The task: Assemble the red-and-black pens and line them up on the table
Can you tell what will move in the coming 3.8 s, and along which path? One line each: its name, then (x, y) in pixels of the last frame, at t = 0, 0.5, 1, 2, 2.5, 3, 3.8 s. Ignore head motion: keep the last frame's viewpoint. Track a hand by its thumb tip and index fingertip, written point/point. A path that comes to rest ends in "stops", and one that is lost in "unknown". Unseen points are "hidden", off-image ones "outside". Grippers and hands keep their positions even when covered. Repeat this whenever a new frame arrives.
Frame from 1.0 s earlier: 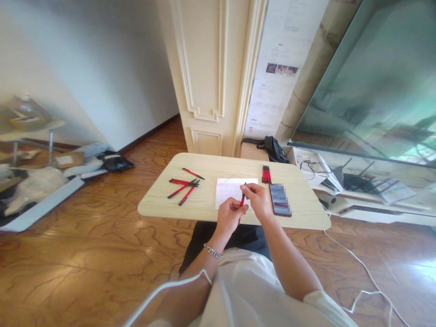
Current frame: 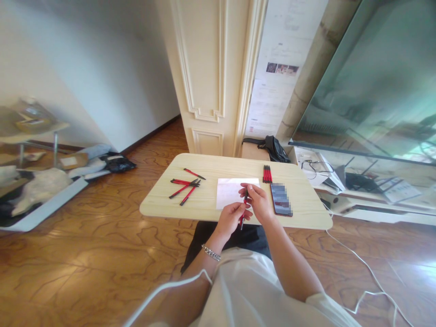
red-and-black pen: (244, 208) (243, 209) (242, 209) (234, 198) (263, 197) (265, 200) (261, 196)
left hand: (246, 205)/(249, 209) (246, 206)/(249, 210) (246, 207)/(247, 211) (238, 199)/(239, 197) (231, 199)/(232, 197) (230, 200)/(231, 198) (234, 202)/(234, 201)
right hand: (249, 187)/(244, 188) (247, 189)/(240, 191) (245, 192)/(241, 194) (248, 199)/(246, 200) (280, 179)/(269, 183) (276, 183)/(270, 189) (277, 182)/(268, 190)

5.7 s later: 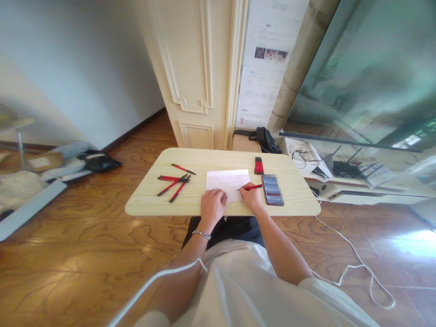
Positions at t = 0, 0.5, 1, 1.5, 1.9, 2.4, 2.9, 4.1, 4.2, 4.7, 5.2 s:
red-and-black pen: (251, 187) (257, 188) (256, 186) (259, 188) (254, 182) (236, 189) (243, 181) (263, 166) stops
left hand: (226, 197)/(227, 197) (226, 197)/(226, 196) (225, 196)/(226, 196) (224, 194)/(224, 195) (242, 200)/(242, 197) (229, 187)/(228, 185) (241, 177)/(238, 177) (220, 188)/(219, 188) (220, 188)/(219, 188) (210, 189)/(210, 187) (176, 195)/(175, 196)
right hand: (243, 190)/(242, 191) (247, 184)/(246, 185) (250, 177)/(245, 183) (272, 171)/(264, 183) (269, 168)/(260, 170) (246, 188)/(244, 189) (247, 187)/(245, 186) (264, 168)/(265, 168) (264, 167)/(265, 167) (262, 164)/(262, 165) (244, 186)/(243, 185)

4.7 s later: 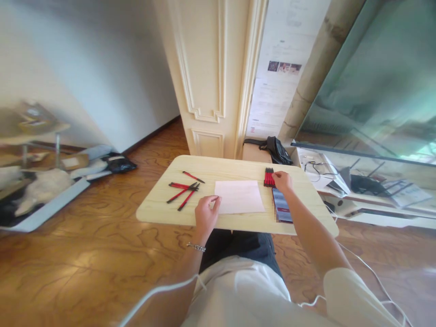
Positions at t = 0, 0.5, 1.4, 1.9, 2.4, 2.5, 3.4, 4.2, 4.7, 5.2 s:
red-and-black pen (red barrel): (186, 200) (185, 202) (233, 195) (240, 199) (241, 204) (241, 205) (241, 205) (242, 206) (244, 209) (245, 215)
left hand: (219, 199)/(218, 197) (185, 203)/(184, 203) (230, 204)/(230, 205) (230, 204)/(230, 203) (232, 209)/(232, 209) (232, 206)/(232, 206) (231, 205)/(232, 205) (235, 202)/(235, 203) (249, 209)/(249, 214) (250, 212)/(250, 213)
right hand: (273, 176)/(272, 176) (254, 198)/(252, 197) (240, 201)/(238, 198) (241, 200)/(242, 197) (240, 201)/(245, 206) (249, 197)/(250, 203) (248, 196)/(250, 203) (239, 190)/(241, 198) (250, 193)/(244, 197) (249, 197)/(246, 199)

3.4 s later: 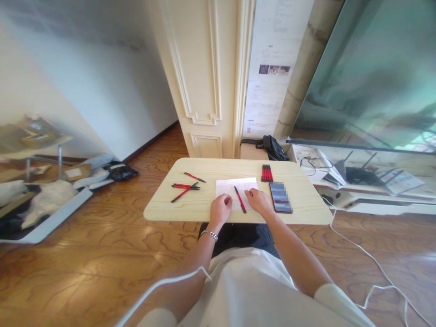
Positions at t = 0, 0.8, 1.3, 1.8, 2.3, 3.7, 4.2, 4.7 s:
red-and-black pen (red barrel): (240, 200) (241, 200) (243, 201) (244, 206) (240, 207) (241, 207) (240, 206) (238, 214)
left hand: (231, 199)/(232, 200) (234, 196)/(235, 198) (248, 201)/(247, 206) (249, 203)/(249, 205) (245, 203)/(246, 205) stops
right hand: (246, 191)/(249, 197) (238, 186)/(240, 193) (247, 186)/(243, 190) (247, 190)/(244, 193) (244, 191)/(242, 194) (244, 192)/(241, 194) (244, 192)/(241, 194) (246, 183)/(243, 184)

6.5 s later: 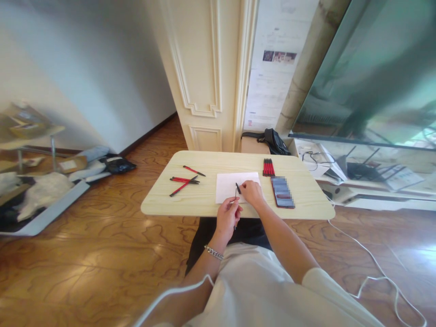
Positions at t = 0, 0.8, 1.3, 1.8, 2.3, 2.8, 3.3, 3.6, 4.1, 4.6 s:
red-and-black pen (red barrel): (236, 216) (239, 218) (239, 213) (241, 214) (243, 214) (241, 208) (251, 195) (254, 190) stops
thin pen ink refill: (236, 195) (245, 187) stops
left hand: (240, 202)/(239, 199) (244, 204)/(245, 200) (241, 200)/(238, 200) (244, 202)/(242, 204) (246, 202)/(244, 199) (240, 199)/(237, 196) (244, 200)/(239, 194) (244, 202)/(242, 199) (238, 199)/(238, 198) (221, 189)/(221, 189)
right hand: (243, 185)/(242, 189) (243, 185)/(246, 186) (243, 192)/(239, 196) (246, 200)/(241, 204) (249, 185)/(248, 187) (250, 191)/(249, 193) (250, 194)/(251, 194) (254, 186)/(254, 187) (253, 186)/(254, 189) (259, 185)/(257, 186)

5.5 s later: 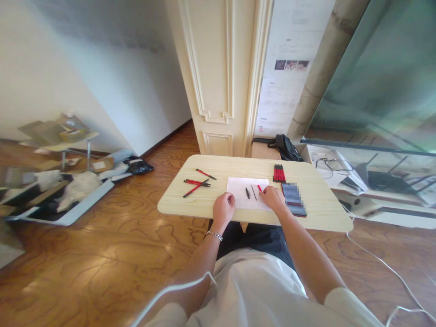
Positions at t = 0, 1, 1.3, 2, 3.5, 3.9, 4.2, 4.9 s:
red-and-black pen (red barrel): (262, 193) (243, 199) (240, 198) (242, 199) stops
thin pen ink refill: (254, 193) (254, 193) (254, 193) (254, 193) (254, 193) (253, 188) (256, 183) (249, 187)
left hand: (233, 197)/(234, 198) (245, 194)/(248, 194) (245, 196)/(247, 195) (247, 198)/(249, 197) stops
right hand: (261, 192)/(265, 195) (252, 197)/(248, 198) (262, 192)/(259, 191) (259, 194)/(259, 194) (259, 188)/(255, 187) (256, 189)/(258, 189) (255, 183)/(253, 182) (249, 190)/(248, 190)

